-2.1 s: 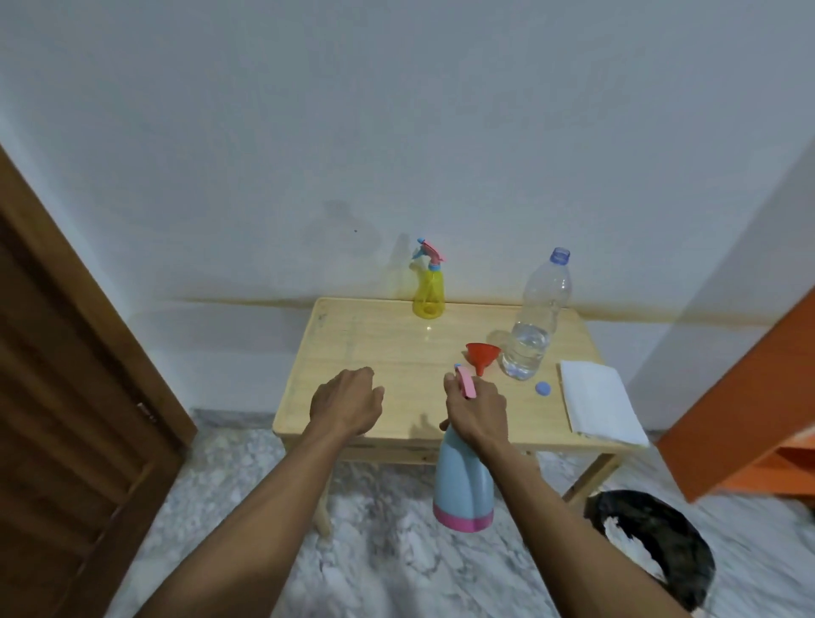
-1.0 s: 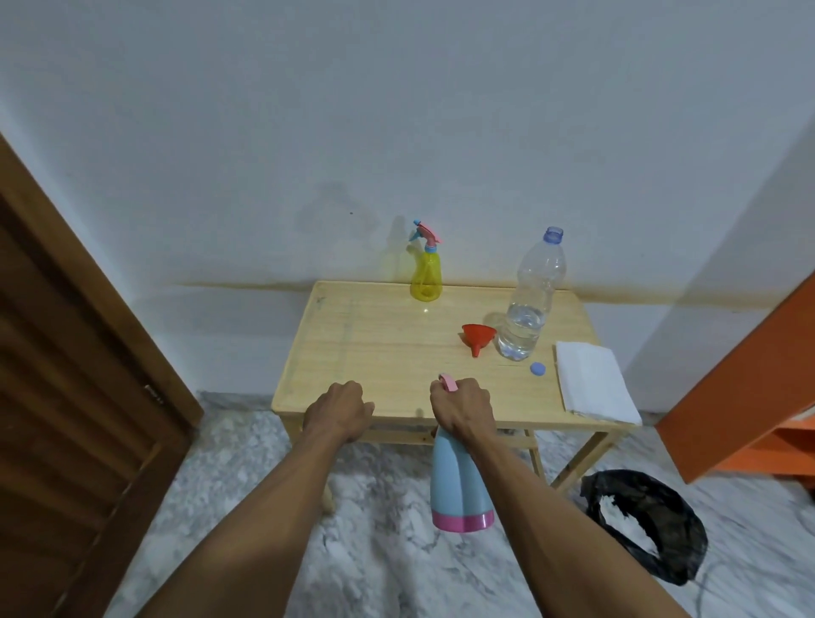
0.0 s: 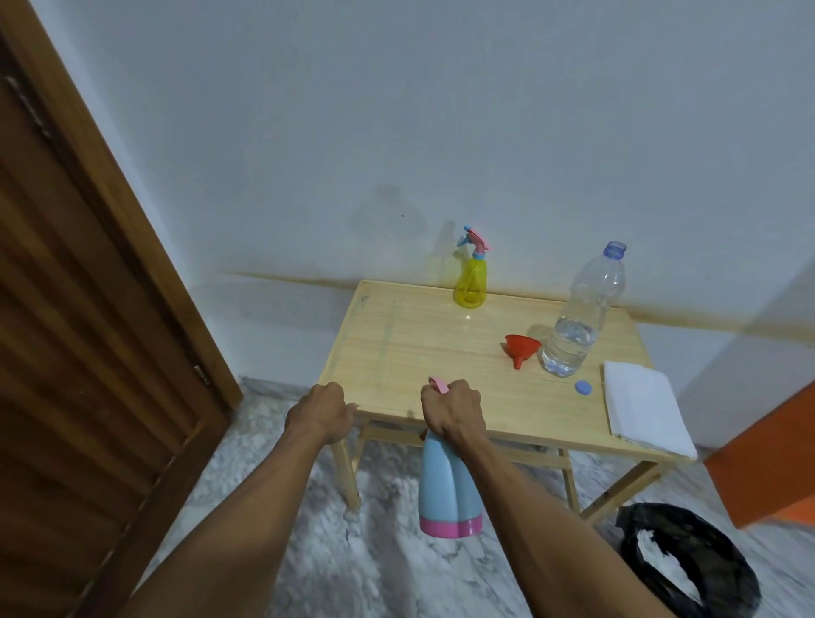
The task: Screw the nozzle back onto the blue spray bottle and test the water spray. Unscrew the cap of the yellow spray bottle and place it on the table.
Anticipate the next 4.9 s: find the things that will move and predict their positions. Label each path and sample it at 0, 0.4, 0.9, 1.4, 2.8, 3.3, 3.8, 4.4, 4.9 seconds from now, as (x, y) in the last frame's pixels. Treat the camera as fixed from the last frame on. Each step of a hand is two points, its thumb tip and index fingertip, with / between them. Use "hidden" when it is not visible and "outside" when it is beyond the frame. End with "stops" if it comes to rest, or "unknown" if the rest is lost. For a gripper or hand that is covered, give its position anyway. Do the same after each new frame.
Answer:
blue spray bottle: (448, 477) (456, 472) (485, 358) (454, 289) (405, 274) stops
yellow spray bottle body: (471, 283) (471, 283) (471, 283) (471, 283) (471, 283) (471, 283) (467, 283) (461, 273) (451, 301)
pink and blue spray nozzle with dip tube: (475, 240) (475, 240) (475, 240) (475, 240) (475, 240) (475, 240) (478, 243) (472, 211) (457, 222)
left hand: (351, 401)/(336, 404) (360, 394)/(344, 394) (439, 354)/(435, 330) (462, 305)/(452, 272) (417, 272)/(402, 264) (439, 298)/(424, 287) (480, 281)/(467, 267) (469, 253)/(457, 245) (452, 270)/(444, 265)
right hand: (428, 389)/(432, 404) (438, 384)/(441, 407) (488, 280)/(477, 298) (450, 226)/(443, 235) (407, 249)/(410, 241) (468, 230)/(481, 216) (475, 251)/(476, 241) (468, 219)/(472, 218) (445, 236)/(455, 237)

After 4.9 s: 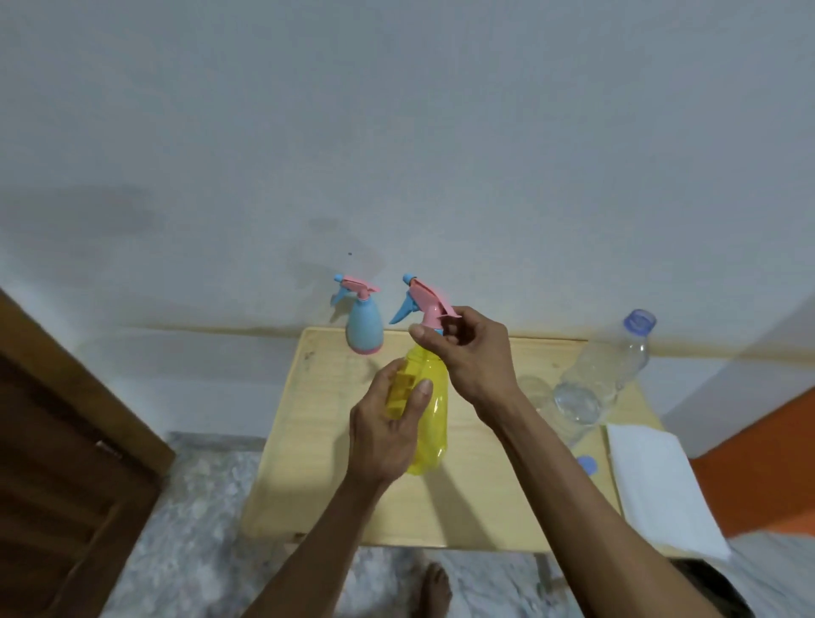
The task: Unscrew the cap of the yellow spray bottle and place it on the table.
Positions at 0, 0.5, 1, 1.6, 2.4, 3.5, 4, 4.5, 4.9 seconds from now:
yellow spray bottle body: (424, 408) (440, 421) (483, 399) (485, 395) (463, 387) (408, 412) (411, 421) stops
pink and blue spray nozzle with dip tube: (427, 301) (443, 302) (503, 293) (515, 272) (495, 253) (464, 358) (444, 378) (442, 376) (449, 383)
left hand: (424, 383)/(412, 360) (442, 399)/(428, 371) (496, 375)/(476, 350) (506, 368)/(482, 343) (488, 379)/(458, 349) (432, 418)/(411, 382) (436, 422)/(413, 391) stops
right hand: (411, 327)/(426, 322) (436, 340)/(449, 326) (501, 319)/(502, 304) (511, 304)/(492, 307) (503, 281)/(505, 280) (469, 372)/(471, 376) (449, 383)/(452, 393) (453, 379)/(459, 379) (501, 411)/(528, 400)

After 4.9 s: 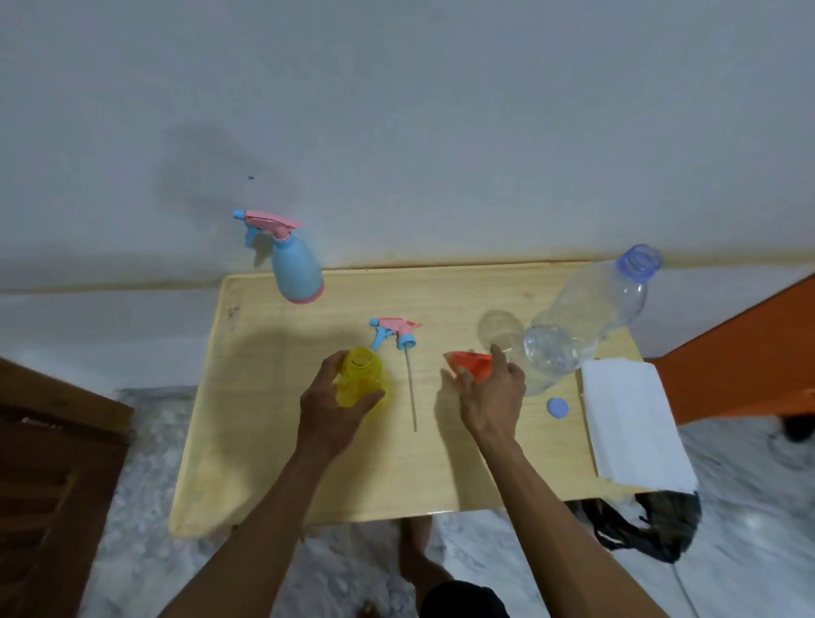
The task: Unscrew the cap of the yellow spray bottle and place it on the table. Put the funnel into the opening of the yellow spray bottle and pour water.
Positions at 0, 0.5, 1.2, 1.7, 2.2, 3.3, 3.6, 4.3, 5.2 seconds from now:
yellow spray bottle body: (362, 378) (363, 377) (360, 384) (362, 389) (374, 391) stops
red funnel: (471, 364) (458, 349) (362, 333) (360, 341) (356, 350) (365, 348) stops
large clear water bottle: (583, 319) (583, 319) (583, 319) (583, 319) (575, 326) (560, 235) (498, 276) (499, 312) (514, 314)
left hand: (383, 395)/(354, 356) (382, 396)/(354, 356) (382, 391)/(348, 355) (385, 403)/(330, 347) (399, 367)/(321, 309) (407, 368)/(344, 326) (406, 366)/(341, 322) (406, 368)/(346, 322) (407, 367)/(347, 320)
right hand: (461, 367)/(493, 347) (454, 360)/(460, 362) (375, 367)/(381, 349) (396, 377)/(399, 334) (552, 333)/(656, 307) (531, 268)/(699, 116) (465, 308)/(482, 149) (472, 345)/(428, 261) (481, 350)/(426, 280)

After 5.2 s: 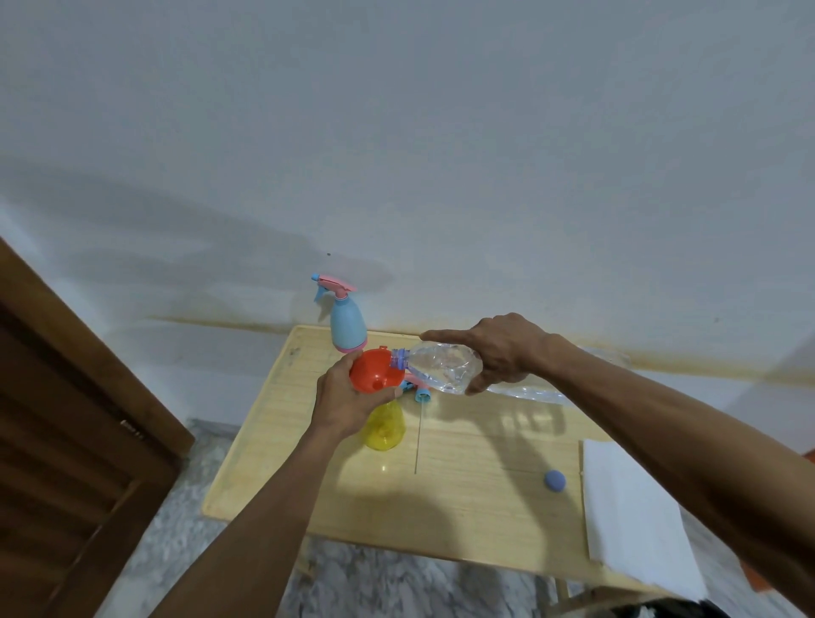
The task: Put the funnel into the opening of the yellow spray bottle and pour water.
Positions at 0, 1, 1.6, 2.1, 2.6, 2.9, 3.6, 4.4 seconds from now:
red funnel: (376, 372) (377, 372) (376, 370) (376, 372) (375, 372) (376, 371) (375, 372) (460, 368)
large clear water bottle: (503, 371) (509, 367) (494, 372) (527, 373) (535, 379) (536, 378) (543, 381) (544, 379)
left hand: (403, 389)/(368, 351) (404, 389)/(365, 350) (403, 389)/(366, 350) (402, 393)/(370, 352) (399, 391)/(360, 349) (400, 391)/(360, 350) (399, 394)/(360, 351) (485, 390)/(460, 343)
right hand: (463, 386)/(427, 326) (470, 382)/(430, 321) (460, 382)/(433, 312) (496, 361)/(554, 304) (507, 372)/(576, 333) (505, 371)/(576, 334) (514, 384)/(587, 341) (518, 392)/(586, 347)

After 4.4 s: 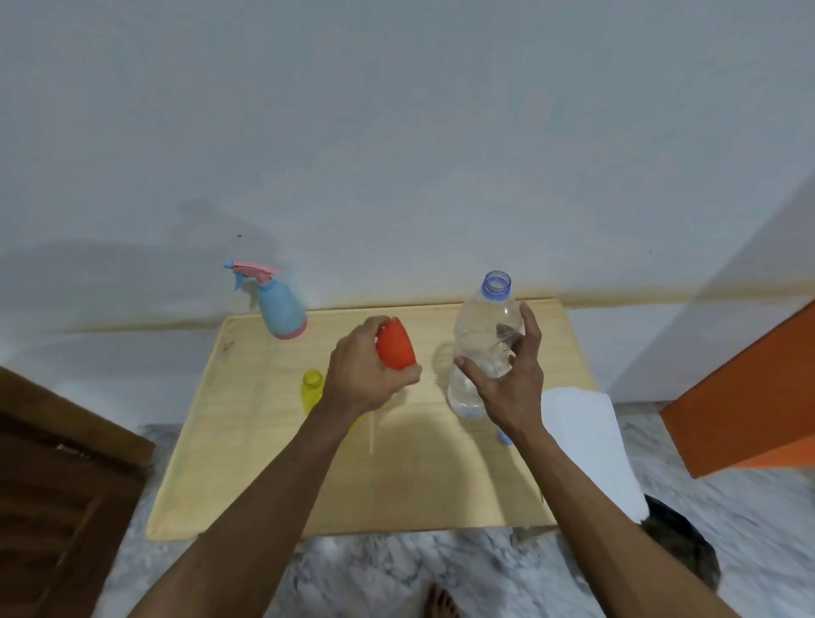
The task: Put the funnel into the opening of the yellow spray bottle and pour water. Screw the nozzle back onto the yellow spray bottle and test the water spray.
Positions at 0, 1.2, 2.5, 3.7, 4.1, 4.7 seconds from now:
yellow spray bottle body: (315, 392) (315, 392) (319, 398) (228, 401) (222, 414) (203, 410)
pink and blue spray nozzle with dip tube: (365, 361) (365, 361) (358, 357) (308, 115) (198, 30) (168, 257)
red funnel: (395, 347) (422, 398) (412, 407) stops
large clear water bottle: (483, 344) (487, 235) hidden hidden hidden hidden
left hand: (421, 368)/(391, 320) (438, 419)/(403, 365) (335, 402)/(306, 374) (239, 396)/(218, 356) (231, 406)/(218, 355) (204, 383)/(199, 334)
right hand: (457, 363)/(521, 306) (462, 365)/(528, 313) (356, 361)/(387, 359) (295, 174)/(294, 167) (201, 126)/(195, 103) (177, 297)/(169, 306)

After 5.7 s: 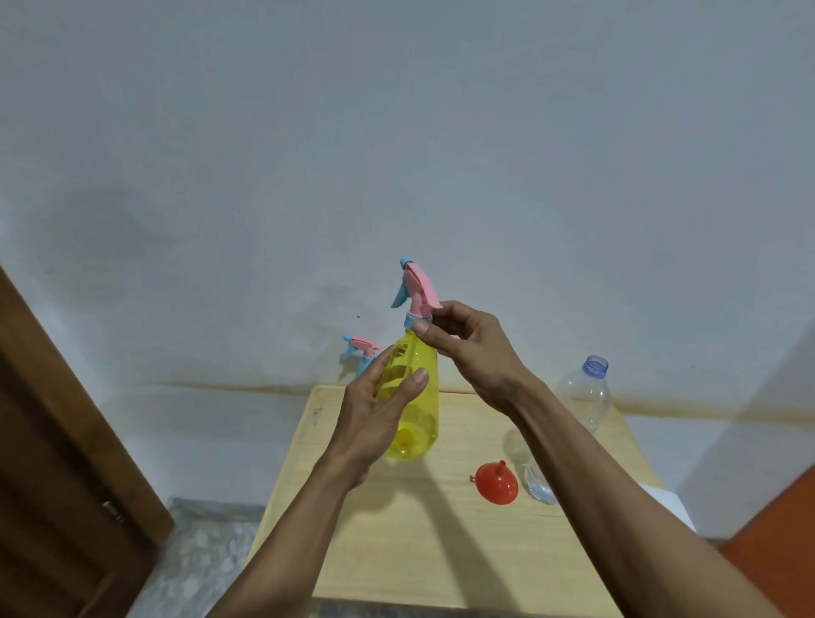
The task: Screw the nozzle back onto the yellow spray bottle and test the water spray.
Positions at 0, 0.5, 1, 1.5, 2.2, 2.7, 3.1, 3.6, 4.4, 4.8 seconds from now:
yellow spray bottle body: (413, 398) (424, 386) (433, 380) (436, 380) (423, 381) (424, 382) (419, 386) (423, 434) outside outside
pink and blue spray nozzle with dip tube: (418, 288) (431, 276) (442, 264) (432, 274) (422, 269) (431, 271) (435, 278) (439, 316) (645, 558) outside
left hand: (426, 368)/(414, 340) (430, 358)/(421, 331) (438, 347)/(431, 329) (446, 346)/(435, 330) (430, 351)/(422, 328) (436, 355)/(420, 326) (436, 362)/(409, 331) (435, 412)/(413, 371) outside/(414, 587) outside
right hand: (415, 324)/(414, 314) (415, 308)/(415, 297) (429, 299)/(421, 293) (431, 303)/(435, 286) (418, 301)/(415, 290) (421, 305)/(417, 304) (419, 307)/(418, 306) (412, 327)/(426, 304) (613, 527)/(590, 558) outside

